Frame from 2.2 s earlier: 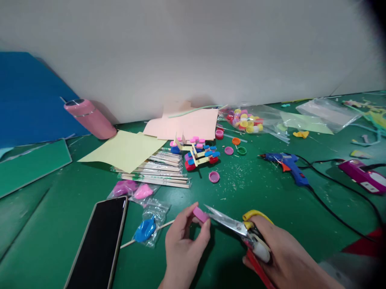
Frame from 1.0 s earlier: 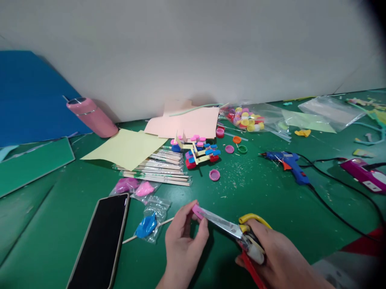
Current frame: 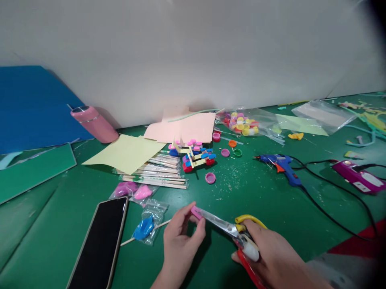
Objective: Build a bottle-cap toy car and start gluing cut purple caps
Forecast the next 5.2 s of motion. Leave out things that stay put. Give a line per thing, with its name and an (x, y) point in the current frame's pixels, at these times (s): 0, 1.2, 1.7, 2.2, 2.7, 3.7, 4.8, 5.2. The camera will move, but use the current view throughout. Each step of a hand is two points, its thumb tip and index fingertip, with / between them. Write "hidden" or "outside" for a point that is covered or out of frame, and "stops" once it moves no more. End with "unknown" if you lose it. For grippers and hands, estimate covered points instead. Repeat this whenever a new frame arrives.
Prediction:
scissors with red and yellow handles: (238, 234) (241, 225) (240, 220) (223, 198) (226, 194) (225, 204) (233, 227) (240, 227)
purple bottle cap: (197, 213) (196, 212) (197, 211) (207, 213) (211, 208) (195, 206) (194, 210) (196, 211)
left hand: (201, 220)/(197, 204) (200, 218)/(195, 204) (201, 218)/(197, 203) (206, 223)/(207, 201) (208, 221)/(204, 214) (198, 211)/(197, 202) (202, 214)/(195, 210) (202, 214)/(196, 211)
right hand: (239, 256)/(241, 240) (241, 242)/(244, 228) (238, 238)/(243, 228) (208, 213)/(213, 204) (211, 209)/(217, 200) (218, 222)/(223, 209) (234, 251)/(237, 236) (241, 247)/(243, 236)

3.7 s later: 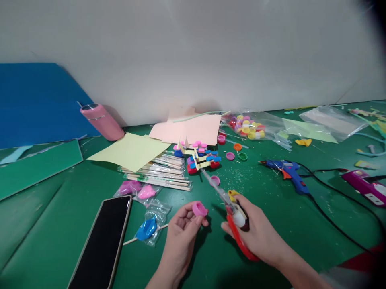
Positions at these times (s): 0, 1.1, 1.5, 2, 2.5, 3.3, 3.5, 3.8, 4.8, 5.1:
scissors with red and yellow handles: (231, 209) (238, 233) (245, 233) (243, 216) (225, 211) (230, 208) (232, 209) (234, 210) (251, 233) (249, 234)
purple bottle cap: (200, 210) (199, 213) (201, 214) (205, 217) (211, 222) (213, 217) (214, 219) (206, 213) stops
left hand: (203, 214)/(201, 205) (207, 218)/(200, 213) (207, 218)/(200, 215) (212, 223)/(206, 218) (216, 233)/(213, 223) (215, 230)/(209, 206) (214, 224)/(215, 209) (207, 218)/(207, 204) (201, 215)/(210, 209) (202, 214)/(213, 211)
right hand: (223, 227)/(228, 214) (239, 259)/(241, 242) (246, 254)/(249, 243) (233, 233)/(239, 228) (211, 236)/(216, 216) (212, 226)/(218, 212) (214, 229)/(219, 213) (225, 229)/(229, 216) (255, 251)/(255, 235) (252, 252)/(253, 234)

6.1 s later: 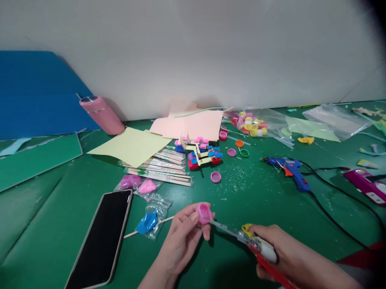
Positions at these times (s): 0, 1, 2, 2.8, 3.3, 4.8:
scissors with red and yellow handles: (250, 242) (248, 227) (245, 230) (251, 226) (243, 228) (241, 228)
purple bottle cap: (204, 213) (204, 207) (202, 208) (197, 209) (202, 207) (202, 210)
left hand: (201, 211)/(210, 205) (202, 211)/(206, 200) (200, 209)/(208, 202) (194, 208)/(202, 205) (202, 210)/(207, 202) (206, 218)/(202, 204)
right hand: (255, 262)/(258, 260) (252, 250)/(255, 236) (246, 257)/(252, 241) (245, 229)/(251, 253) (246, 252)/(248, 235) (241, 248)/(245, 231)

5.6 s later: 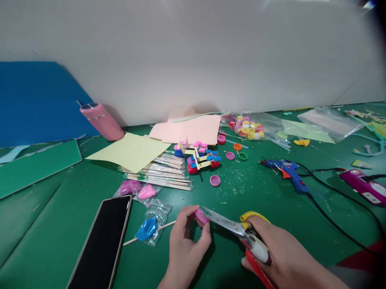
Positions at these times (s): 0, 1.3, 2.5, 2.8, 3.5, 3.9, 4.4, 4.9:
right hand: (249, 257)/(249, 240) (247, 257)/(252, 242) (241, 249)/(249, 249) (245, 260)/(247, 238) (245, 256)/(251, 246) (241, 258)/(248, 243) (246, 258)/(248, 240) (241, 257)/(245, 242)

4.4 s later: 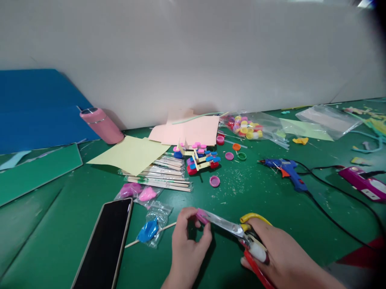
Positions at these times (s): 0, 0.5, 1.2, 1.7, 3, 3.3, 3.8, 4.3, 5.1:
right hand: (246, 257)/(248, 239) (241, 257)/(246, 241) (242, 259)/(247, 252) (246, 255)/(247, 235) (243, 256)/(246, 237) (241, 256)/(244, 238) (241, 249)/(253, 251) (243, 258)/(246, 238) (242, 256)/(246, 242)

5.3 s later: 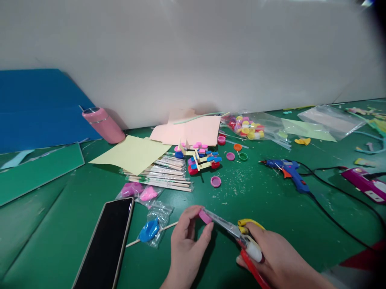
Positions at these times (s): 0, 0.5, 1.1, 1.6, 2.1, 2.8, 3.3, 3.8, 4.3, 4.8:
scissors with red and yellow handles: (241, 235) (241, 234) (242, 233) (241, 233) (243, 235) (242, 235) (240, 234) (244, 224) (242, 233) (241, 235)
left hand: (210, 226)/(204, 211) (206, 221)/(199, 209) (208, 221)/(203, 211) (207, 226)/(202, 217) (206, 224)/(201, 217) (202, 223)/(198, 213) (208, 226)/(201, 212) (209, 223)/(203, 211) (206, 224)/(201, 212) (209, 226)/(203, 214)
right hand: (239, 259)/(244, 246) (245, 259)/(247, 243) (242, 256)/(245, 238) (242, 259)/(250, 257) (245, 257)/(248, 239) (246, 260)/(250, 247) (239, 259)/(244, 245) (242, 242)/(248, 235) (246, 256)/(247, 237) (240, 255)/(247, 241)

